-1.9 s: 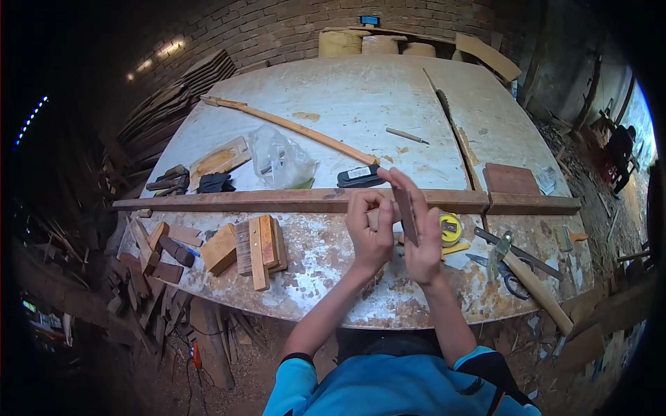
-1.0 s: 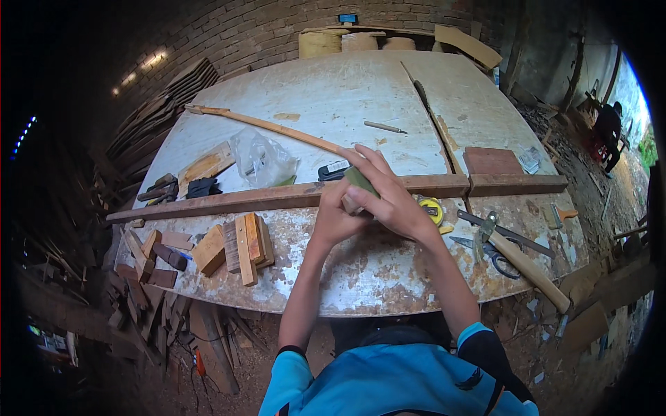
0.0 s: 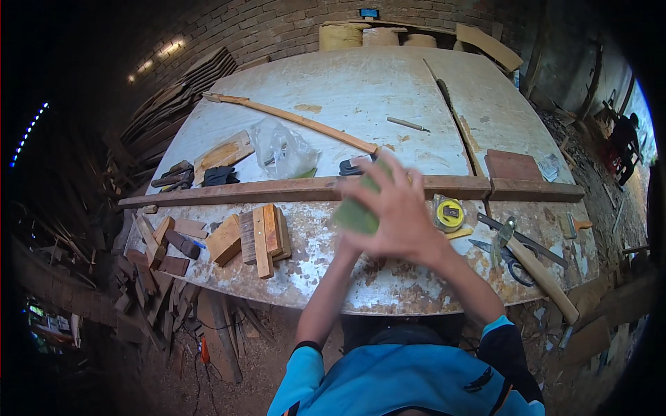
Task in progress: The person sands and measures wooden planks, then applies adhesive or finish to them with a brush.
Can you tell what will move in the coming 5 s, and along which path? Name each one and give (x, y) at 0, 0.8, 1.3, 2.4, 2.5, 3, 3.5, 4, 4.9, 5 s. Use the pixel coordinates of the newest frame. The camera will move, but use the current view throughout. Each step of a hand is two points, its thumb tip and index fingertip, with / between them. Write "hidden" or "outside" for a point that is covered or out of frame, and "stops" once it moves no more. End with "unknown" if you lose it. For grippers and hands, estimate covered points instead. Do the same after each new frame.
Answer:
brown wooden block: hidden hidden hidden (387, 196) (379, 196) (364, 190) (360, 194) (364, 194) (370, 202) (362, 197)
green-backed sandpaper piece: (362, 201) (377, 179) (366, 197) (387, 171) (390, 168) (380, 180) (374, 192) (378, 175) (375, 188) (372, 192)
right hand: (352, 223)/(347, 177) (356, 209)/(352, 168) (353, 218)/(342, 175) (396, 164)/(371, 151) (401, 158)/(368, 156) (391, 172)/(359, 161) (387, 191)/(356, 168) (384, 170)/(362, 147) (385, 178)/(362, 180) (379, 186)/(358, 183)

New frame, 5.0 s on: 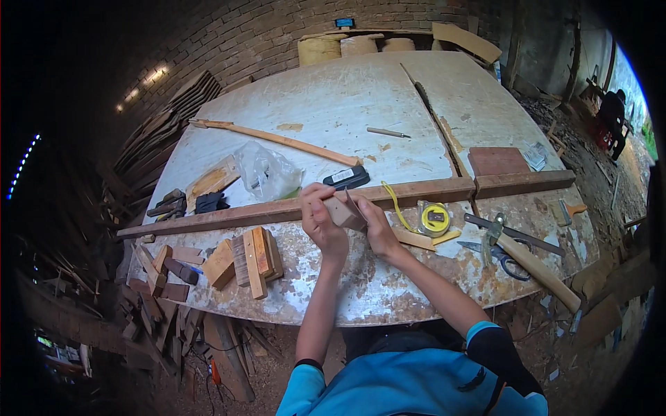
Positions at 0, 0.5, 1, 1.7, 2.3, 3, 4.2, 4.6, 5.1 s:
brown wooden block: (341, 213) (386, 202) (381, 206) hidden hidden hidden hidden hidden hidden
green-backed sandpaper piece: (354, 206) (405, 196) (389, 200) (370, 197) (340, 231) (338, 204) (340, 225) (344, 220) (344, 210)
left hand: (320, 205)/(327, 194) (374, 196)/(374, 189) (360, 190)/(367, 201) (353, 198)/(361, 191) (336, 204)/(341, 194) (326, 202)/(343, 194) (328, 191)/(343, 183) (331, 197)/(348, 189) (338, 199)/(356, 193)
right hand: (359, 200)/(340, 199) (420, 201)/(382, 154) (389, 205)/(368, 181) (357, 221)/(339, 175) (329, 249)/(309, 207) (330, 230)/(304, 181) (334, 258)/(309, 221) (331, 253)/(314, 212) (326, 213)/(324, 182)

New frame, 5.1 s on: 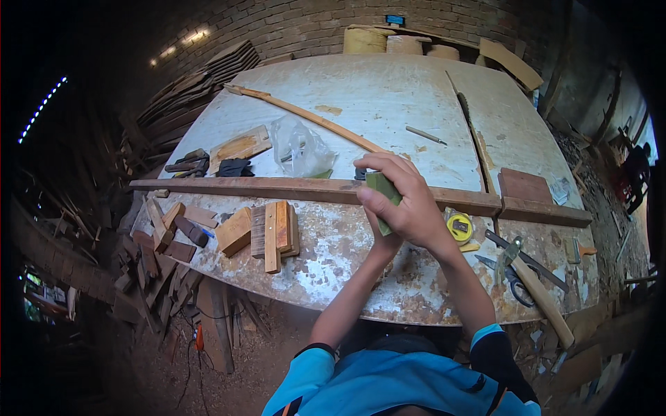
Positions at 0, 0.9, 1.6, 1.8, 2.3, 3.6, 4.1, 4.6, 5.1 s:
brown wooden block: hidden (385, 201) (382, 205) (379, 205) hidden hidden hidden (399, 203) (375, 214)
green-backed sandpaper piece: (383, 200) hidden hidden hidden (389, 204) (396, 200) (392, 213) (412, 194) (389, 219)
left hand: (376, 188)/(393, 186) (366, 192)/(384, 195) (368, 192)/(383, 195) (362, 192)/(377, 196) (376, 192)/(393, 184) (374, 197)/(390, 187) (374, 207)/(387, 181) (379, 186)/(390, 179) (354, 189)/(366, 196)
right hand: (367, 199)/(367, 168) (401, 178)/(370, 164) (396, 188)/(377, 171) (391, 186)/(376, 166) (366, 221)/(372, 155) (374, 197)/(370, 164) (377, 196)/(370, 171) (408, 160)/(378, 161) (382, 197)/(357, 175)

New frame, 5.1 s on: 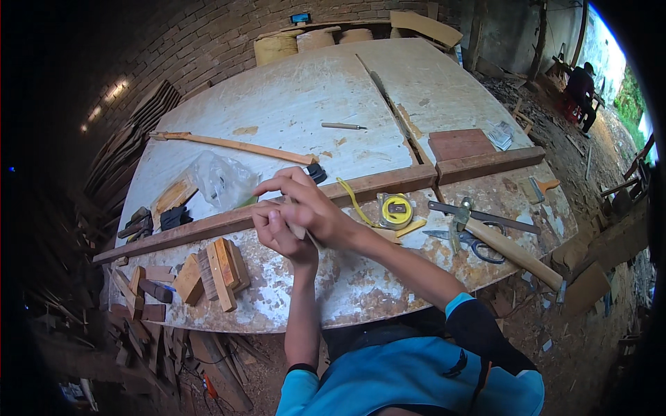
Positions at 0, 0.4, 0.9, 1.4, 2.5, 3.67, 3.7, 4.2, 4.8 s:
brown wooden block: (297, 229) (297, 226) (297, 222) hidden (311, 213) (312, 223) (314, 225) hidden hidden
green-backed sandpaper piece: (308, 231) (310, 237) (309, 231) (307, 224) (321, 209) (325, 210) (325, 211) (314, 219) (310, 216)
left hand: (268, 213)/(284, 214) (286, 212)/(293, 217) (276, 209)/(284, 218) (280, 213)/(286, 220) (297, 213)/(296, 194) (307, 222)/(304, 214) (306, 223)/(303, 213) (323, 221)/(316, 206) (323, 210)/(317, 201)
right hand: (289, 215)/(268, 197) (303, 225)/(277, 186) (295, 222)/(270, 188) (289, 226)/(262, 188) (311, 193)/(295, 171) (324, 206)/(274, 170) (322, 203)/(274, 170) (304, 214)/(285, 162) (304, 254)/(309, 197)

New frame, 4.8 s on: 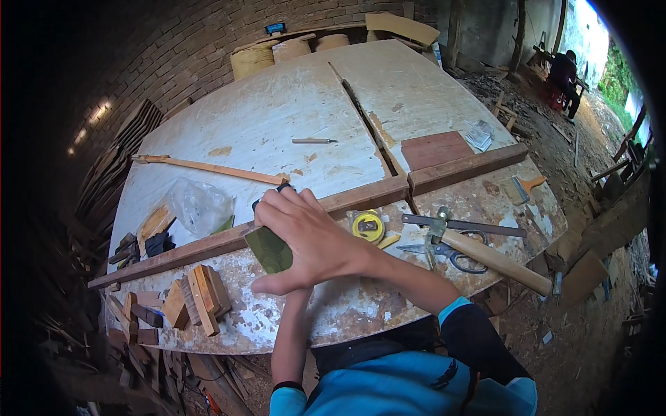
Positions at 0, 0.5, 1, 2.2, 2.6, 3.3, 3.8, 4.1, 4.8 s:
brown wooden block: hidden (287, 248) hidden (268, 251) (246, 251) (260, 247) (257, 246) (240, 239) (241, 238)
green-backed sandpaper piece: (270, 249) (280, 220) (278, 228) (290, 241) (279, 252) (275, 249) (273, 246) (249, 238) (247, 252)
left hand: (284, 239)/(282, 228) (270, 245)/(271, 232) (270, 248)/(273, 231) (252, 258)/(253, 238) (217, 251)/(225, 233) (240, 244)/(251, 230) (231, 244)/(243, 229) (224, 239)/(236, 228) (239, 238)/(242, 229)
right hand: (264, 288)/(269, 227) (262, 255)/(238, 219) (264, 253)/(240, 222) (275, 231)/(251, 216) (265, 254)/(253, 227) (266, 222)/(252, 215) (261, 233)/(234, 207) (244, 253)/(233, 208) (239, 294)/(224, 209)

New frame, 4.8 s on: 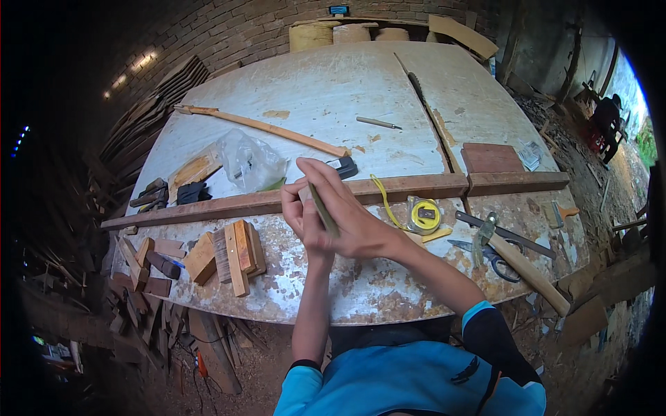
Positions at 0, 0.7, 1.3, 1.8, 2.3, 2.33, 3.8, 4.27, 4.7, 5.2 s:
brown wooden block: (306, 198) (299, 214) (304, 213) (312, 213) (311, 212) (311, 213) (326, 192) (340, 201) (336, 202) (329, 205)
green-backed sandpaper piece: (323, 210) (315, 210) (319, 207) (325, 209) (324, 207) (324, 209) (475, 202) stops
orange-handled paintbrush: (559, 214) (559, 214) (559, 214) (559, 214) (559, 214) (559, 214) (559, 214) (560, 211) (575, 166) (342, 181)
left hand: (305, 196)/(308, 189) (280, 204)/(278, 188) (296, 208)/(290, 194) (305, 210)/(293, 191) (304, 210)/(294, 196) (304, 211)/(294, 198) (308, 178)/(323, 174) (314, 175)/(321, 165) (311, 173)/(333, 177) (288, 176)/(327, 166)
right hand: (307, 252)/(302, 162) (323, 223)/(303, 187) (330, 219)/(304, 187) (341, 212)/(309, 189) (342, 215)/(304, 191) (346, 219)/(303, 191) (484, 223)/(493, 194) (554, 206)/(564, 209) (552, 165)/(556, 151) (333, 188)/(322, 157)

